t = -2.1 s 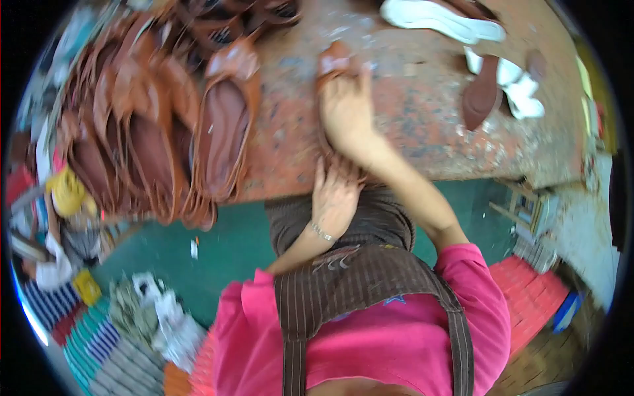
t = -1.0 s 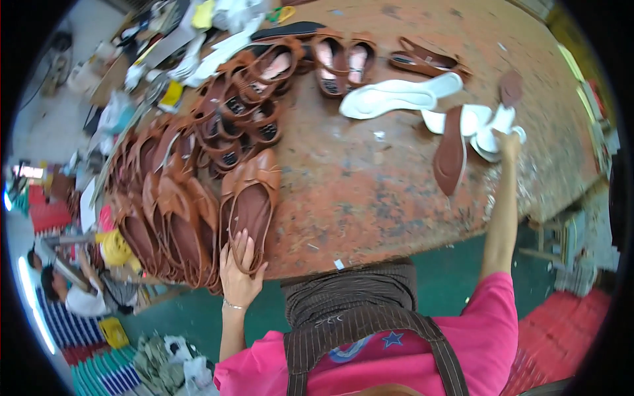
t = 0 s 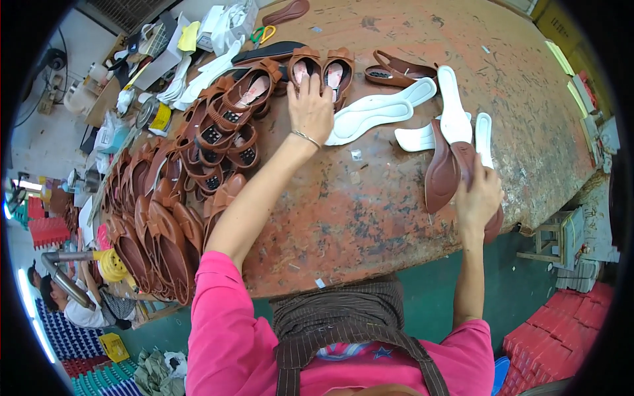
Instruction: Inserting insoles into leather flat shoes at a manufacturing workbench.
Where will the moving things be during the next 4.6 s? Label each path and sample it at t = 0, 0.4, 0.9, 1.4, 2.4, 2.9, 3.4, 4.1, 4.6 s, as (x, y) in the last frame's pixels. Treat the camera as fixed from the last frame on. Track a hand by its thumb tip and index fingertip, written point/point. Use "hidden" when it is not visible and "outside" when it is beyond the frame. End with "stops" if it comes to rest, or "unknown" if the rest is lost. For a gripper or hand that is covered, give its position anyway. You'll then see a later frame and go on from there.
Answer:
brown slingback flat with bow: (248, 91) (254, 82) (322, 176) (299, 224) (309, 252) (315, 256) (315, 247) (321, 235) (324, 231)
brown insole with white backing: (475, 188) (457, 173) (430, 210) (426, 247) (314, 249) (313, 253) (308, 252) (307, 270) (304, 237)
brown insole with white backing: (453, 104) (424, 111) (395, 140) (360, 153) (354, 157) stops
left hand: (332, 104)/(325, 89) (245, 105)/(243, 101) (302, 219)/(302, 211) (367, 177)/(366, 146) (271, 276)/(263, 265) (278, 267)/(271, 265) (267, 262)/(269, 265) (343, 296)/(338, 272) (345, 289)/(340, 265)
right hand: (466, 181)/(479, 155) (449, 148)/(441, 143) (422, 192)/(423, 176) (428, 230)/(424, 221) (304, 270)/(293, 264) (304, 276)/(292, 265) (313, 274)/(302, 263) (329, 279)/(316, 262) (314, 246)/(311, 216)

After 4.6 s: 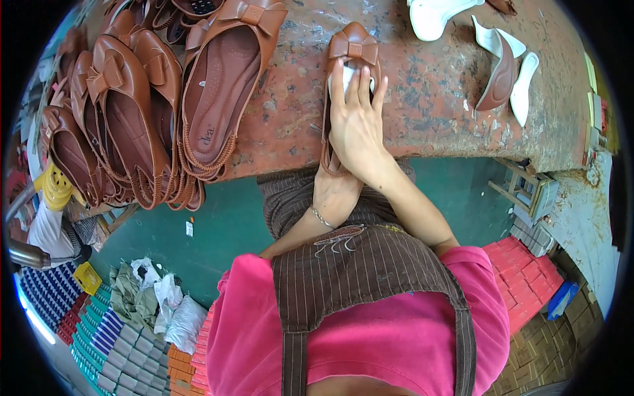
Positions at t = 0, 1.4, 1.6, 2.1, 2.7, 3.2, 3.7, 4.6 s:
brown slingback flat with bow: (349, 91) (348, 92) (346, 92) (343, 87) (356, 89) (329, 12) (273, 50) (270, 48)
brown insole with white backing: (349, 89) (343, 94) (342, 91) (348, 93) (354, 96) (331, 10) (261, 57) hidden
left hand: (364, 168)/(364, 137) (361, 165)/(361, 138) (361, 166)/(363, 140) (357, 157)/(358, 132) (250, 164)/(247, 156) (111, 133)/(88, 125) (138, 122)/(89, 121) (250, 112)/(251, 74)
right hand: (339, 106)/(345, 67) (348, 102)/(356, 60) (338, 121)/(351, 81) (341, 81)/(339, 54) (381, 108)/(389, 95) (335, 23)/(357, 10) (293, 97)/(326, 40) (147, 20)/(107, 40)

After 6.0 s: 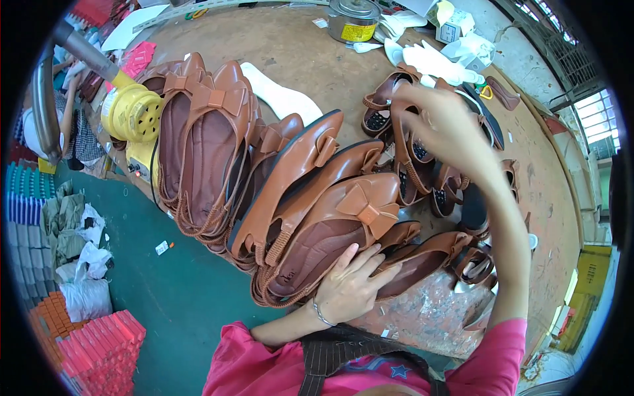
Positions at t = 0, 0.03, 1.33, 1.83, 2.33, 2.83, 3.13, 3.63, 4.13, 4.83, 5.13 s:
brown slingback flat with bow: (421, 265) (421, 265) (421, 265) (421, 265) (416, 261) (430, 236) (391, 254) (389, 246) (396, 258) (368, 196) (358, 97)
brown insole with white backing: (416, 270) (416, 270) (416, 270) (416, 270) (413, 268) (426, 243) (388, 262) (384, 258) (387, 270) (369, 143) (358, 96)
stack of brown flats with insoles: (272, 183) (272, 183) (272, 183) (272, 183) (281, 200) (297, 227) (294, 232) (283, 215) (276, 199) (289, 128) (286, 85)
left hand: (375, 282)/(397, 265) (376, 282)/(398, 265) (325, 286)/(314, 268) (198, 194)/(168, 166) (190, 183)/(169, 162) (278, 291)/(247, 262) (288, 291)/(250, 263) (284, 285)/(226, 256) (187, 204)/(161, 181) (206, 97)/(200, 78) (212, 59)/(201, 48)
right hand: (406, 113)/(395, 97) (376, 107)/(370, 95) (429, 298)/(435, 289) (396, 284)/(388, 274) (380, 280)/(381, 268) (394, 262)/(415, 246) (360, 284)/(393, 263) (349, 290)/(368, 259) (336, 297)/(347, 283) (287, 229)/(291, 227) (320, 139)/(366, 120)

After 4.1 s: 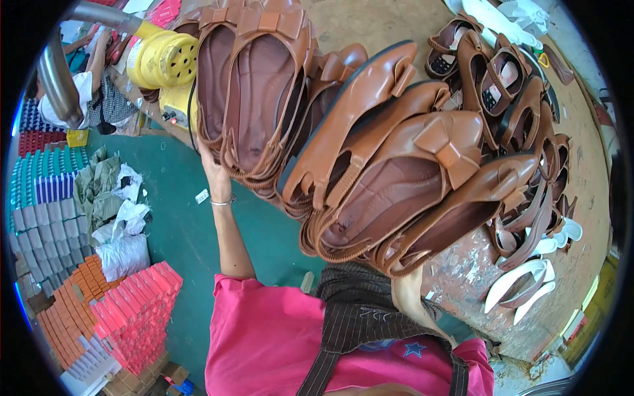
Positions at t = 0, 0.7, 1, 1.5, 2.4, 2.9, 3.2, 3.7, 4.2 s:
brown slingback flat with bow: (456, 216) (437, 136) (421, 35) (426, 11) outside outside outside (423, 4) (485, 50)
brown insole with white backing: (446, 228) (436, 83) (421, 34) (425, 14) outside outside outside (418, 6) (481, 51)
stack of brown flats with insoles: (332, 139) (344, 66) (336, 23) outside outside (366, 2) (359, 5) (371, 4) (376, 71)
heap of brown flats without insoles: (495, 84) (495, 84) (495, 84) (495, 84) (482, 75) (510, 101) (531, 133) (547, 172) (547, 172)
brown insole with white backing: (533, 228) (533, 228) (533, 228) (533, 228) (533, 228) (533, 228) (533, 228) (533, 228) (528, 243)
brown slingback flat with bow: hidden hidden hidden hidden hidden hidden hidden (474, 164) (453, 188)
left hand: (230, 147)/(200, 127) (247, 38)/(237, 21) (249, 3)/outside (398, 38)/outside (372, 30)/outside (367, 23)/outside (364, 27)/outside (380, 33)/outside (471, 241)/(493, 236)
right hand: (388, 252)/(399, 236) (342, 173)/(346, 171) (378, 79)/(426, 64) (394, 78)/(424, 60) (435, 4)/outside (507, 67)/(495, 61) (544, 129)/(540, 120) (448, 254)/(448, 245) (524, 257)/(532, 250)

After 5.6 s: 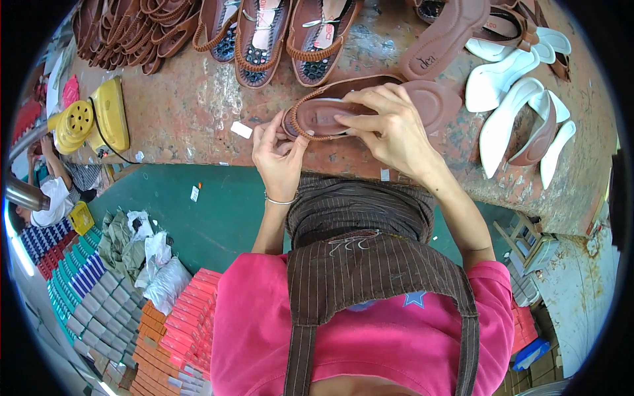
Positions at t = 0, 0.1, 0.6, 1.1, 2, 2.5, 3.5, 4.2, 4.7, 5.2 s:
brown slingback flat with bow: (357, 107) (354, 109) (352, 111) (358, 106) (383, 114) (391, 120) (180, 121) (187, 121) stops
brown insole with white backing: (381, 111) (378, 111) (374, 111) (372, 106) (384, 99) (395, 101) (171, 127) (181, 127) stops
brown slingback flat with bow: (322, 38) (322, 38) (322, 38) (322, 38) (322, 38) (322, 38) (322, 38) (322, 11) (329, 136) (331, 133)
brown insole with white backing: (446, 38) (446, 38) (446, 38) (446, 38) (446, 38) (446, 38) (562, 61) (479, 167) (400, 144) (347, 135)
left hand: (307, 132)/(284, 110) (309, 133)/(286, 110) (307, 119)/(292, 114) (290, 107)/(292, 112) (386, 180)/(393, 153) (387, 185)/(392, 158) (206, 178)/(189, 162) (334, 45)/(326, 35) (285, 164)/(287, 149) (275, 142)/(264, 125)
right hand: (358, 129)/(345, 115) (349, 131)/(335, 119) (346, 129)/(333, 118) (352, 139)/(333, 124) (393, 109)/(395, 82) (387, 121)/(399, 93) (558, 52)/(559, 39) (520, 154)/(489, 115) (388, 161)/(378, 142) (317, 148)/(308, 136)

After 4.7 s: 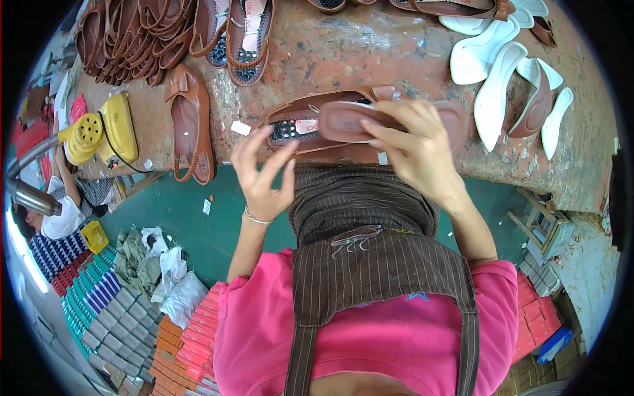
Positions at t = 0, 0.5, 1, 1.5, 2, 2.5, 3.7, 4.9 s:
brown slingback flat with bow: (322, 124) (327, 123) (333, 128) (331, 117) (342, 89) (343, 91) stops
brown insole with white backing: (391, 123) (342, 124) (349, 126) (351, 115) (352, 129) (340, 91) (345, 102) (345, 102)
brown insole with white backing: (495, 94) (495, 94) (495, 94) (495, 94) (495, 94) (495, 94) (497, 96) (494, 119)
left hand: (284, 157)/(284, 141) (275, 139)/(264, 125) (275, 126)/(270, 126) (270, 128)/(270, 133) (370, 175)/(366, 150) (372, 159)/(366, 132) (318, 111)/(307, 108) (265, 77)/(214, 58)
right hand: (382, 141)/(369, 122) (314, 139)/(304, 128) (312, 148)/(295, 136) (340, 137)/(320, 122) (375, 140)/(366, 127) (348, 103)/(347, 68) (491, 81)/(511, 83) (519, 107)/(504, 84)

